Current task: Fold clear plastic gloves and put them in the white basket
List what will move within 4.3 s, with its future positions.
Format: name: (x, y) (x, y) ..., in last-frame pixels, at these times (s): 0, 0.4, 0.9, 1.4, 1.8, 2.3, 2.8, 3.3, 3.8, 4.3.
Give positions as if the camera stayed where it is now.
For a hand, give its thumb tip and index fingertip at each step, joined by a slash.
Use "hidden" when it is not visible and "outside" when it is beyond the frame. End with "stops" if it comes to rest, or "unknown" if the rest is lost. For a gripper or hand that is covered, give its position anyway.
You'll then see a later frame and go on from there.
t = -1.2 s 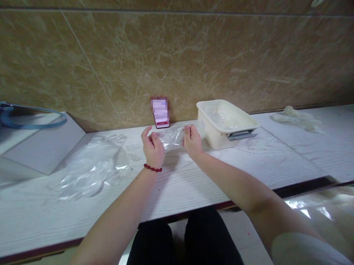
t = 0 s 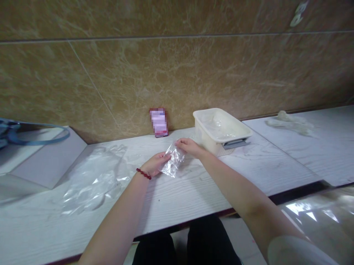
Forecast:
clear plastic glove: (173, 160) (171, 155) (212, 103) (222, 127) (221, 129) (213, 126) hidden hidden hidden hidden
left hand: (172, 157)/(174, 157) (171, 163)/(174, 157) (169, 159)/(176, 153) (169, 158)/(176, 152) (169, 157)/(176, 152) (169, 157)/(176, 153) (169, 156)/(174, 153) (166, 156)/(172, 154) (161, 149)/(162, 146) unknown
right hand: (175, 143)/(177, 147) (173, 150)/(174, 149) (216, 97)/(216, 96) (219, 117)/(219, 115) (216, 121)/(210, 116) (210, 113)/(206, 114) (119, 171)/(115, 167) (109, 174)/(101, 175) (105, 183)/(103, 177) (94, 174)/(96, 173)

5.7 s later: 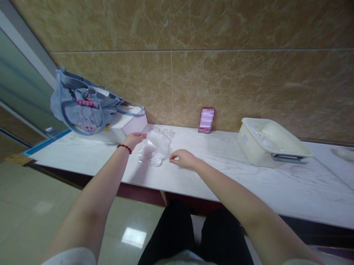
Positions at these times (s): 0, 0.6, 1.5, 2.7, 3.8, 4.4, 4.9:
clear plastic glove: (158, 144) (173, 151) (196, 151) (205, 149) (200, 156) (206, 157) (204, 158)
left hand: (147, 137)/(147, 136) (166, 139)/(170, 138) (191, 131)/(189, 126) (192, 158)/(193, 158) (184, 136)/(179, 131) (191, 149)/(193, 146) (192, 156)/(194, 150)
right hand: (171, 158)/(171, 159) (183, 159)/(185, 134) (216, 134)/(218, 134) (222, 165)/(219, 164) (209, 154)/(205, 153) (227, 147)/(225, 144) (224, 148)/(224, 145)

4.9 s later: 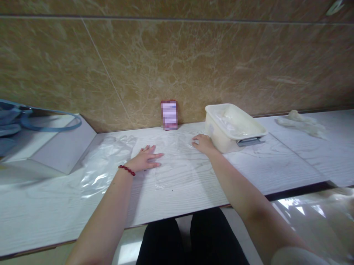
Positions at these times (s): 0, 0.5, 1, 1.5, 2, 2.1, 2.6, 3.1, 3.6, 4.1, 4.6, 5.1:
clear plastic glove: (176, 159) (177, 159) (178, 159) (178, 160) (179, 159) (179, 159) (179, 159) (179, 159) (179, 158) (175, 161) (177, 160) (176, 152)
left hand: (159, 164)/(162, 155) (168, 164)/(170, 154) (168, 158)/(169, 149) (178, 163)/(179, 153) (177, 161)/(177, 155) (177, 161)/(177, 155) (176, 160)/(177, 155) (176, 160)/(177, 155) (174, 159)/(176, 153) (151, 186)/(157, 181) (159, 179)/(162, 178) (161, 152)/(161, 153)
right hand: (193, 142)/(193, 139) (191, 142)/(190, 141) (190, 142)/(185, 138) (187, 147)/(181, 142) (196, 151)/(188, 147) (196, 152)/(187, 148) (192, 154)/(186, 148) (192, 154)/(186, 147) (189, 155)/(187, 147) (187, 156)/(186, 147) (194, 160)/(190, 149) (190, 154)/(188, 152)

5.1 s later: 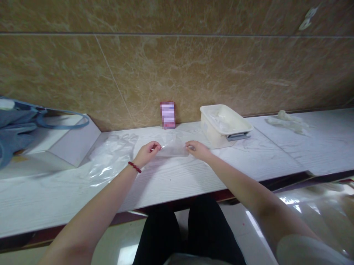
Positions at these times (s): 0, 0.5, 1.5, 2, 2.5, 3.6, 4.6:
clear plastic glove: (173, 146) (170, 139) (171, 138) (168, 138) (168, 139) (169, 140) (175, 139)
left hand: (160, 146)/(160, 148) (159, 135)/(158, 129) (160, 138)/(160, 135) (153, 139)/(151, 132) (156, 140)/(156, 134) (162, 142)/(162, 138) (165, 143)/(162, 137)
right hand: (186, 149)/(184, 148) (182, 134)/(182, 136) (180, 132)/(183, 133) (179, 132)/(182, 132) (177, 131)/(180, 132) (172, 132)/(171, 130) (184, 142)/(184, 138)

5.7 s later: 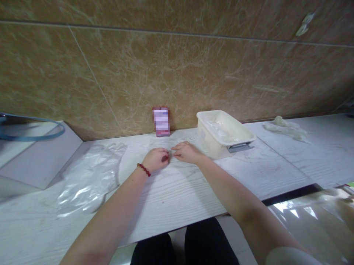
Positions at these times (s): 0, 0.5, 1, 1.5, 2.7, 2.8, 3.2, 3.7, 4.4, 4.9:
clear plastic glove: (171, 151) (173, 151) (173, 151) (166, 143) (161, 163) (160, 161) (159, 162) (162, 160) (161, 159) (162, 157)
left hand: (168, 160)/(170, 159) (170, 161)/(169, 160) (168, 157)/(171, 146) (159, 142)/(165, 140) (153, 164)/(158, 153) (153, 163)/(157, 152) (147, 157)/(151, 154) (151, 163)/(150, 150) (157, 165)/(156, 151) (157, 165)/(154, 147)
right hand: (177, 156)/(175, 158) (180, 156)/(178, 156) (179, 153)/(177, 153) (190, 138)/(183, 132) (170, 157)/(167, 155) (170, 157)/(167, 154) (172, 157)/(172, 155) (175, 152)/(173, 148) (169, 166)/(166, 152) (174, 146)/(170, 152)

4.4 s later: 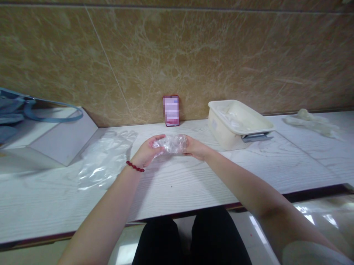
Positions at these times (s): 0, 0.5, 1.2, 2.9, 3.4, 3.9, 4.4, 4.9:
clear plastic glove: (171, 144) (171, 143) (172, 137) hidden hidden (229, 116) hidden hidden
left hand: (166, 150)/(166, 137) (166, 150)/(164, 133) (170, 146)/(163, 131) (170, 147)/(168, 137) (172, 149)/(172, 142) (171, 149)/(173, 143) (167, 150)/(171, 147) (168, 153)/(172, 154)
right hand: (178, 152)/(176, 139) (184, 133)/(180, 139) (182, 137)/(183, 137) unknown

